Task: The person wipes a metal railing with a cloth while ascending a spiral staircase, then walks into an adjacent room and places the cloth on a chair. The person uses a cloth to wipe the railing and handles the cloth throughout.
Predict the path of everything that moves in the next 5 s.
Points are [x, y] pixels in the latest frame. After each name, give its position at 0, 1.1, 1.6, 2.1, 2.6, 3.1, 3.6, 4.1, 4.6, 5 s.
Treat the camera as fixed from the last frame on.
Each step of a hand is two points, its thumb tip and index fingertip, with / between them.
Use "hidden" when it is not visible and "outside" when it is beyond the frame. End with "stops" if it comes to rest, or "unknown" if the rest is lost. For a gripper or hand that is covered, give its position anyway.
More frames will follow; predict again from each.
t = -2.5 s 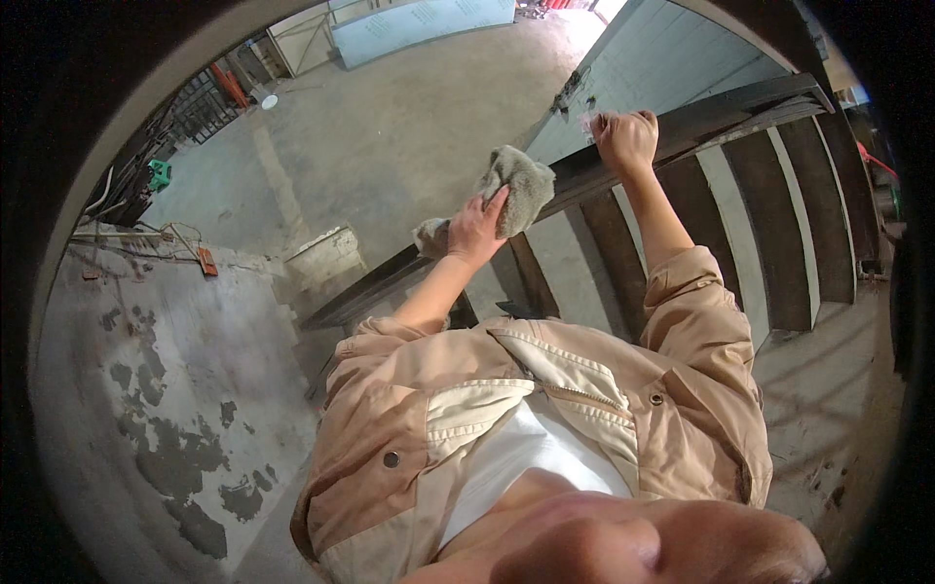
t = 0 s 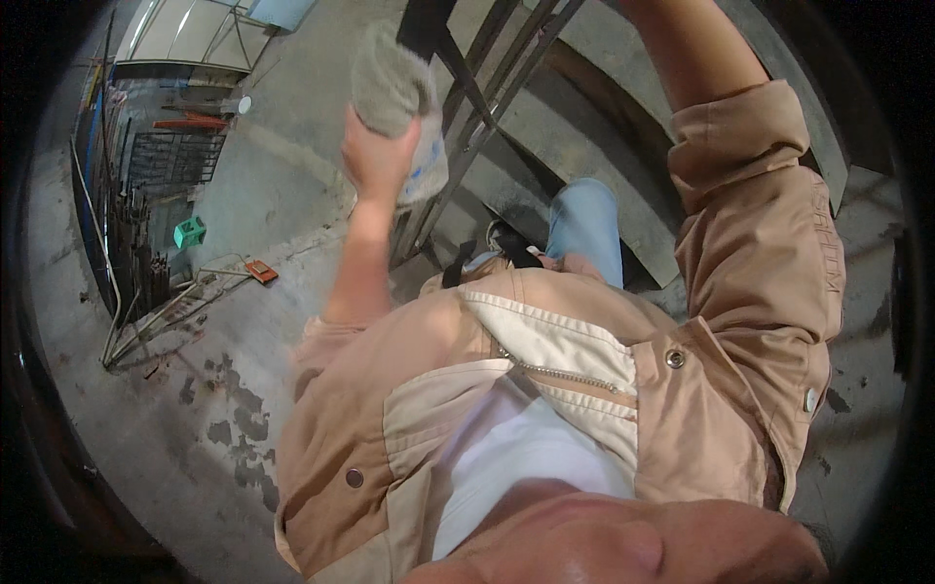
grey cloth with blue pattern: [399, 105] [377, 218] [464, 116] [440, 163] [424, 226] [461, 130] [416, 204] [414, 237] [401, 280] [467, 231]
left hand: [419, 118]/[362, 100] [402, 240]/[359, 226] [459, 144]/[427, 108] [439, 172]/[410, 147] [419, 226]/[394, 217] [467, 152]/[423, 124] [431, 213]/[401, 202] [423, 236]/[384, 227] [409, 271]/[388, 264] [452, 216]/[427, 224]

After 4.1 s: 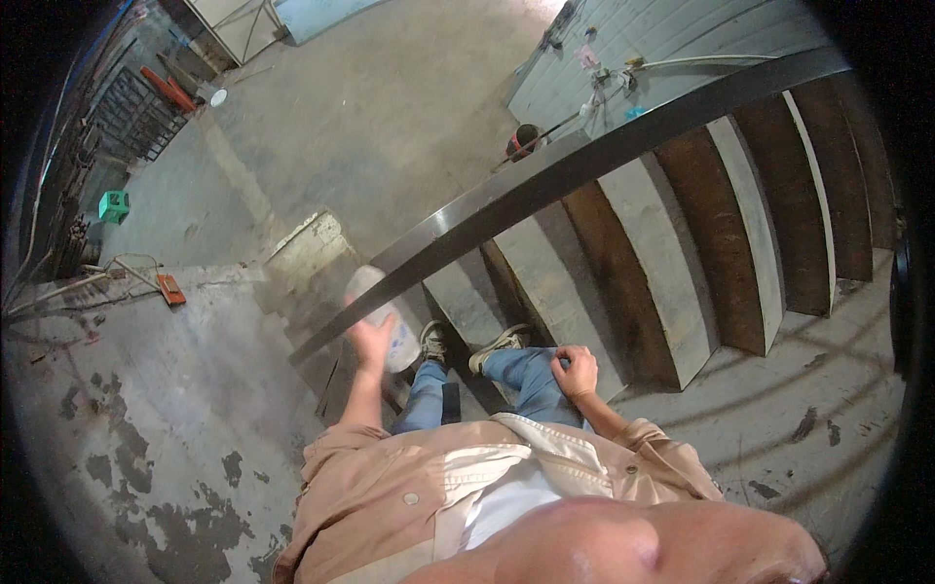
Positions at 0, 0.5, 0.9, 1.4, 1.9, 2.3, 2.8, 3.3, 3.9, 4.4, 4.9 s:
grey cloth with blue pattern: [383, 314] [346, 352] [438, 323] [462, 248] [426, 346] [493, 262] [395, 337] [463, 298] [474, 262] [491, 253] [425, 268]
left hand: [391, 316]/[353, 292] [359, 346]/[335, 331] [429, 304]/[396, 302] [465, 265]/[444, 232] [433, 332]/[407, 318] [489, 250]/[463, 237] [396, 336]/[386, 318] [454, 321]/[453, 287] [447, 291]/[468, 264] [481, 302]/[478, 259] [421, 297]/[383, 253]
right hand: [554, 361]/[558, 359] [551, 364]/[555, 361] [554, 363]/[557, 360] [560, 380]/[563, 378] [559, 378]/[562, 376] [561, 385]/[564, 383] [561, 395]/[564, 393] [560, 383]/[564, 380] [562, 369]/[566, 371] [567, 359]/[570, 360] [562, 352]/[566, 354]

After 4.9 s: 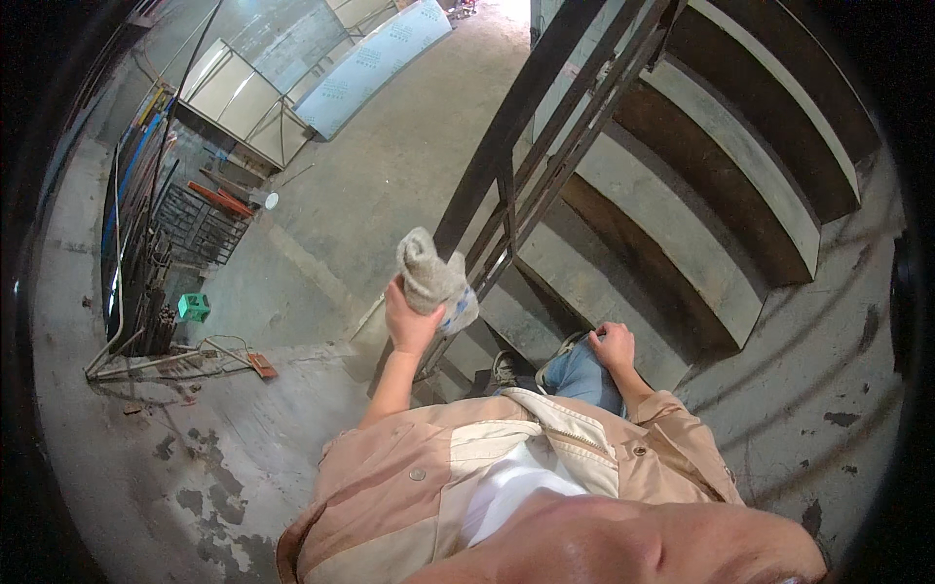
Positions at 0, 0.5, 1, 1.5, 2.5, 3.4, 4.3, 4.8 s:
grey cloth with blue pattern: [435, 279] [411, 320] [395, 347] [380, 378] [403, 360] [390, 410] [397, 362] [392, 356]
left hand: [439, 302]/[401, 274] [416, 334]/[384, 308] [401, 363]/[370, 344] [382, 382]/[346, 366] [409, 365]/[375, 339] [395, 409]/[365, 401] [404, 361]/[376, 338] [400, 357]/[371, 340]
right hand: [592, 333]/[599, 336] [514, 268]/[507, 252] [422, 252]/[452, 236] [421, 253]/[449, 239] [419, 253]/[448, 245] [423, 250]/[454, 237] [415, 245]/[435, 241] [411, 242]/[433, 236]

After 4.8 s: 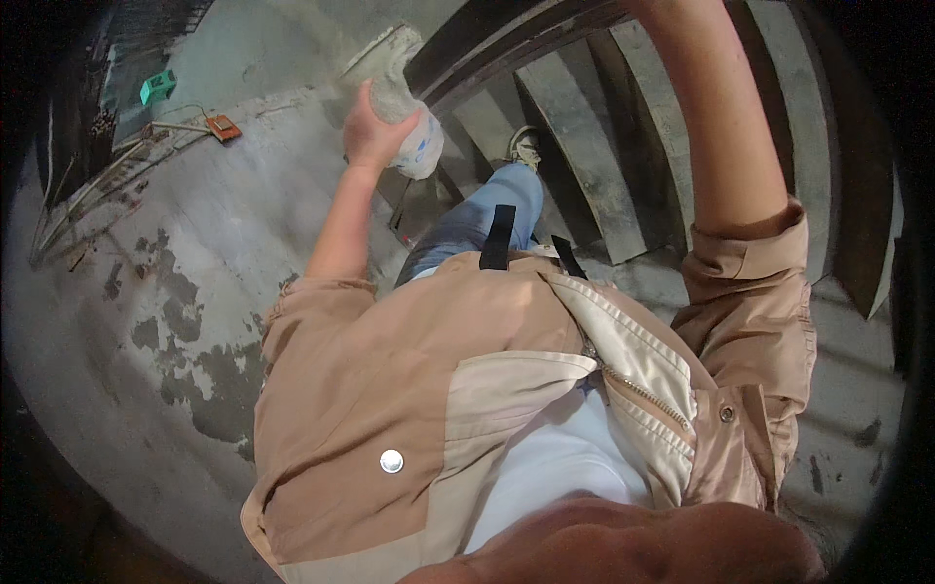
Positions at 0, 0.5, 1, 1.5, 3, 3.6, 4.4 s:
grey cloth with blue pattern: [405, 109] [401, 118] [397, 124] [378, 230] [428, 164] [433, 171] [594, 66]
left hand: [419, 112]/[375, 81] [418, 108]/[373, 80] [408, 136]/[365, 107] [372, 218]/[353, 215] [440, 176]/[415, 145] [441, 180]/[441, 145] [414, 84]/[390, 76]
right hand: outside outside [438, 2]/outside outside outside [431, 196]/[464, 137] [594, 60]/[622, 47]

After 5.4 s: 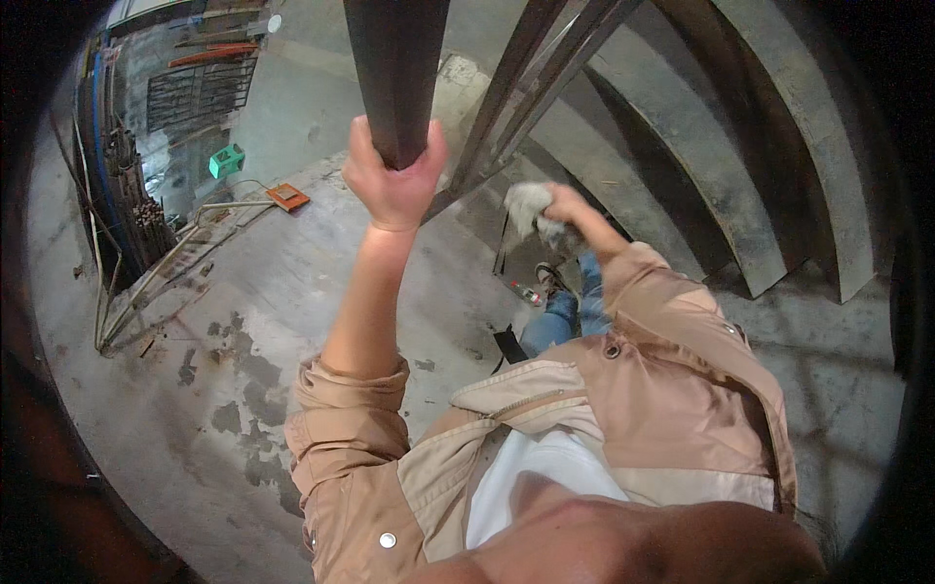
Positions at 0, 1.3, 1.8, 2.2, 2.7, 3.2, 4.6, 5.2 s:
grey cloth with blue pattern: [535, 215] [523, 168] [561, 102] [495, 188] [628, 53] [566, 192] [635, 231] [623, 203]
left hand: [435, 123]/[393, 123] [415, 133]/[387, 134] [416, 124]/[387, 129] [420, 119]/[397, 124] [429, 121]/[392, 119] [430, 107]/[387, 99] [418, 130]/[383, 135] [443, 146]/[401, 135]
right hand: [544, 210]/[538, 186] [533, 169]/[531, 154] [564, 141]/[584, 107] [503, 195]/[497, 178] [608, 83]/[642, 73] [577, 182]/[580, 151] [639, 236]/[651, 212] [625, 210]/[637, 186]

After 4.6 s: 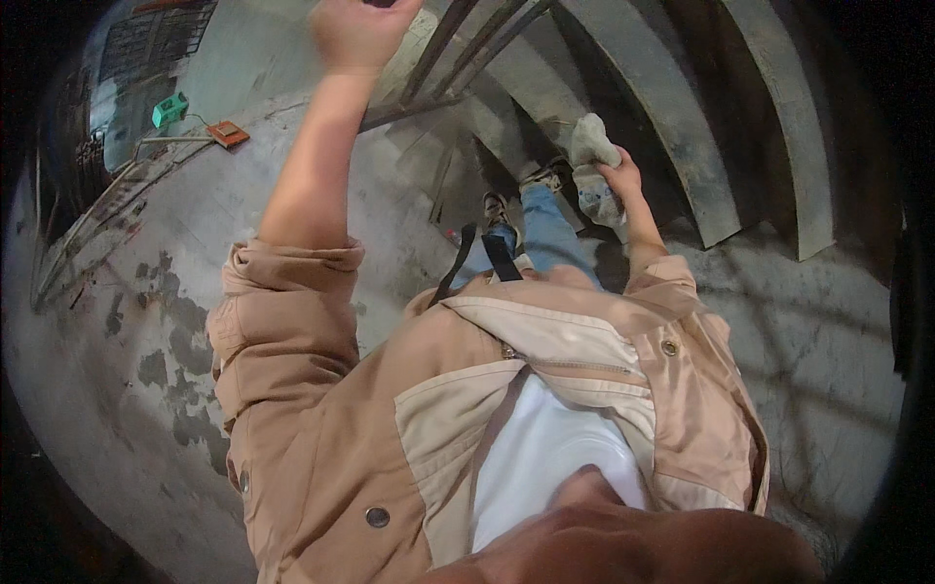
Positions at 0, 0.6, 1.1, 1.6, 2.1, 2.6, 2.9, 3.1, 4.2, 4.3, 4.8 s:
grey cloth with blue pattern: [593, 161] [584, 131] [453, 108] [419, 126] [475, 129] [479, 125] [480, 122] [401, 150] [370, 118] [385, 114] [425, 116]
left hand: outside outside outside/[420, 14] outside outside [419, 18]/outside [421, 156]/[360, 131] [454, 196]/[398, 148] [399, 131]/[357, 129] [416, 129]/[380, 127] [426, 114]/[412, 109]
right hand: [598, 166]/[611, 145] [586, 136]/[600, 116] [457, 110]/[471, 91] [421, 116]/[415, 110] [475, 126]/[465, 121] [484, 119]/[477, 109] [479, 113]/[475, 101] [409, 167]/[421, 143] [378, 55]/[398, 33] [377, 57]/[392, 41] [365, 76]/[383, 52]

